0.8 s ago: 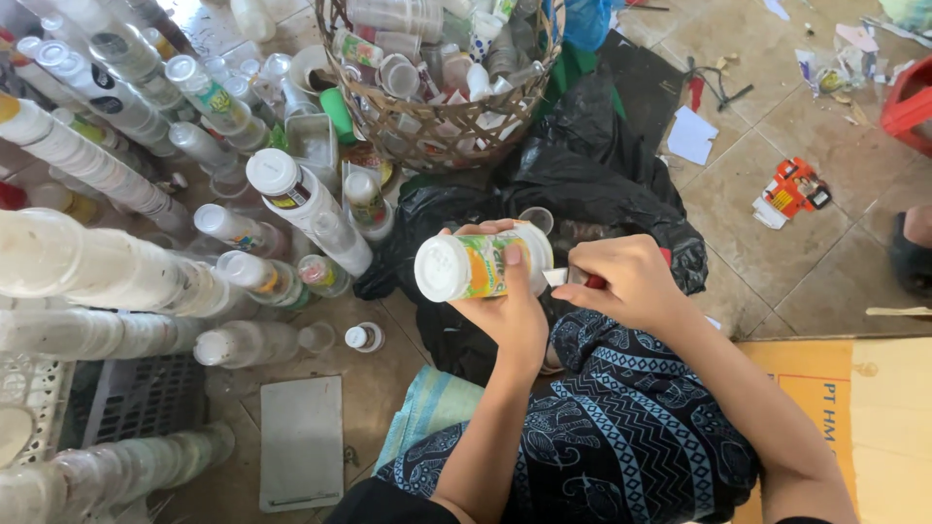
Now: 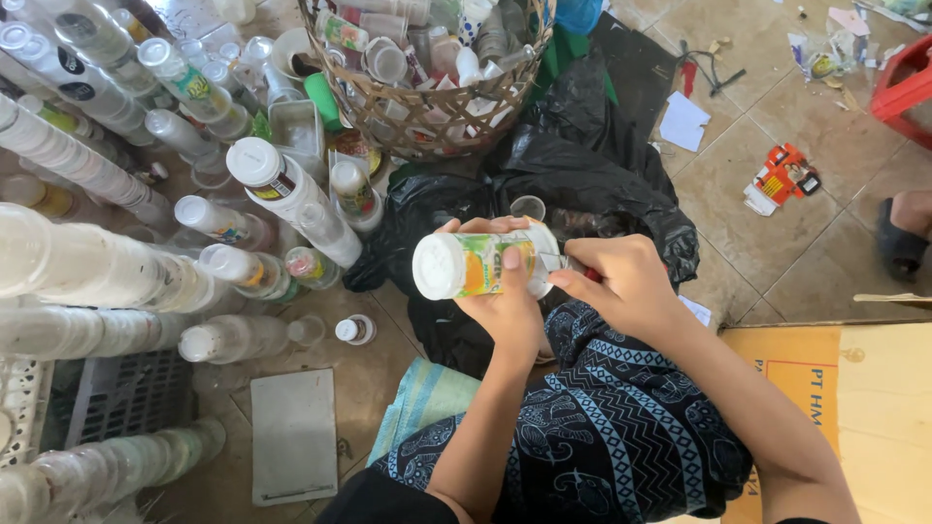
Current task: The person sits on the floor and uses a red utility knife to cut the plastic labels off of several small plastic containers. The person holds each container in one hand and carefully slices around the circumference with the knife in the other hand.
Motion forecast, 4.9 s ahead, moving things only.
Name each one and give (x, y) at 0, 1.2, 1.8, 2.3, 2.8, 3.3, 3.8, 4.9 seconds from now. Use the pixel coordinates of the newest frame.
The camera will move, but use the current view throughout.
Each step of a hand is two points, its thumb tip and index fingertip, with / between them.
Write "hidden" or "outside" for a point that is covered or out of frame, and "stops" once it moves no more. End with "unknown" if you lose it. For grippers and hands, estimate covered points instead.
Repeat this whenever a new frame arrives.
white plastic cup with green and orange label: (482, 263) (517, 282) (522, 285) (498, 275) (505, 272) (492, 262) (490, 256) (338, 301)
red utility knife: (582, 269) (616, 282) (614, 278) (619, 268) (630, 268) (620, 257) (609, 252) (575, 252)
left hand: (521, 243)/(456, 217) (564, 291)/(514, 246) (567, 296)/(525, 250) (536, 288)/(500, 243) (547, 282)/(515, 239) (531, 275)/(506, 233) (525, 273)/(510, 229) (354, 305)/(311, 272)
right hand: (552, 273)/(590, 287) (591, 289)/(604, 289) (598, 282)/(582, 278) (614, 272)/(617, 300) (582, 265)/(597, 298) (576, 253)/(589, 286) (574, 239)/(572, 248) (541, 245)/(536, 241)

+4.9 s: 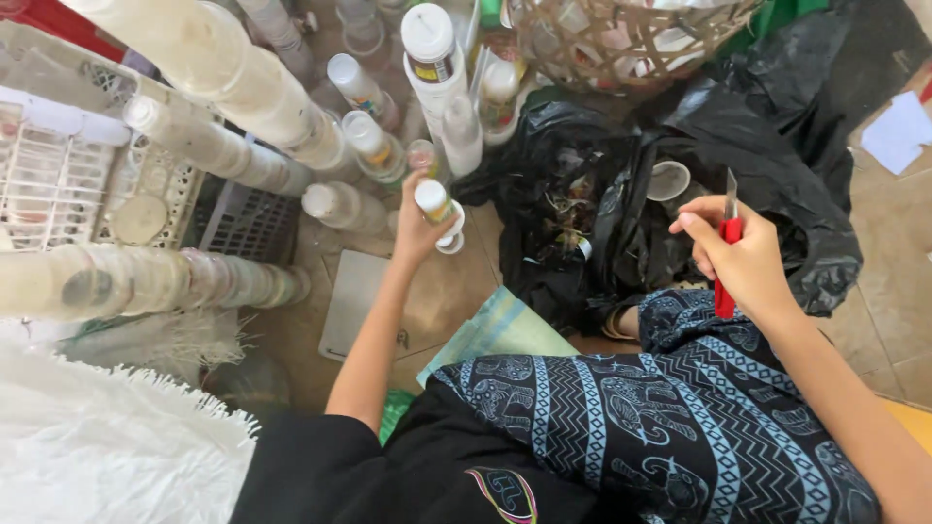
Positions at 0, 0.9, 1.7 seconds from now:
white plastic cup with green and orange label: (437, 210) (454, 233) (454, 233)
red utility knife: (728, 240) (646, 246) (626, 253)
left hand: (454, 218)/(426, 172) (466, 240)/(446, 201) (471, 268)/(454, 217)
right hand: (691, 220)/(685, 215) (617, 247)/(613, 241) (607, 261)/(607, 245)

